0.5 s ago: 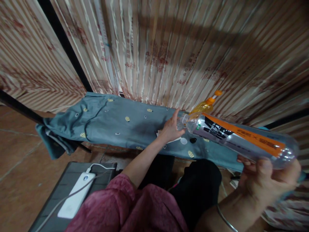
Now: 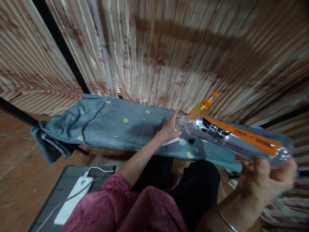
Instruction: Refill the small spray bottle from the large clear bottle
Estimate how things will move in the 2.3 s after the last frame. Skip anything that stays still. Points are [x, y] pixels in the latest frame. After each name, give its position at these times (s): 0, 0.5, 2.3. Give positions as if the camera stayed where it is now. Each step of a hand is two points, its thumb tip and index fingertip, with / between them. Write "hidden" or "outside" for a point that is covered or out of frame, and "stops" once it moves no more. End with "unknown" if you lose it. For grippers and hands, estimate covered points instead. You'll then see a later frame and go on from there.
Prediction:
left hand: [180, 131]/[180, 109] [180, 134]/[177, 112] [178, 135]/[174, 116]

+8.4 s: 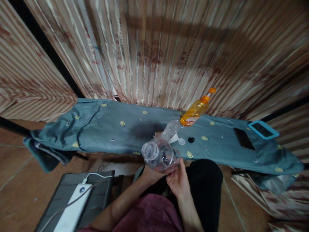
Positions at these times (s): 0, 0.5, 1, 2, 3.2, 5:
large clear bottle with orange label: [162, 157] [150, 135] [142, 119] stops
small black cap: [191, 140] [191, 140] [191, 140] [188, 122] [177, 121] [176, 121]
right hand: [176, 157]/[172, 159] [165, 159]/[161, 157] [193, 142]/[199, 137] [186, 128]/[187, 120] [175, 125]/[176, 120] [186, 128]/[187, 125]

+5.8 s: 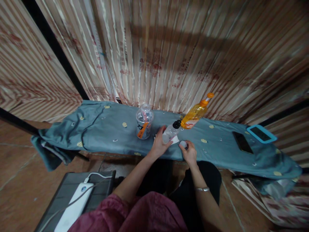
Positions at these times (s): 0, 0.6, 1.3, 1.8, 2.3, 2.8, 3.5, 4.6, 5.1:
large clear bottle with orange label: [144, 122] [144, 122] [148, 118] [147, 118] [146, 118] [146, 120] [145, 123] stops
white bottle cap: [183, 144] [177, 116] [149, 107] [147, 107] stops
white paper tissue: [174, 140] [174, 140] [174, 140] [174, 140] [174, 140] [174, 140] [174, 139] [185, 127] [180, 129]
left hand: [172, 142]/[165, 126] [150, 127]/[132, 112] [153, 122]/[143, 110] [152, 122]/[142, 110] [153, 122]/[142, 110] [153, 121]/[138, 107] [173, 141]/[168, 127] [175, 140]/[171, 129] [175, 139]/[171, 129]
right hand: [181, 143]/[183, 142] [173, 121]/[174, 109] [151, 112]/[147, 107] [143, 110]/[149, 106] [146, 112]/[146, 107] [159, 104]/[163, 95] [172, 139]/[170, 137] [176, 126]/[176, 123] [170, 130]/[179, 123]

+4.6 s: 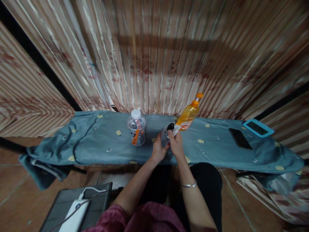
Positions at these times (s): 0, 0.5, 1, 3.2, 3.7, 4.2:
white paper tissue: [175, 131] [171, 133] [168, 135] hidden [178, 140] hidden
left hand: [169, 144]/[165, 133] [169, 143]/[165, 133] [173, 152]/[166, 138] [172, 151]/[165, 136] [172, 149]/[168, 138] [162, 148]/[160, 141]
right hand: [168, 130]/[169, 127] [163, 135]/[171, 127] [169, 130]/[177, 122] unknown

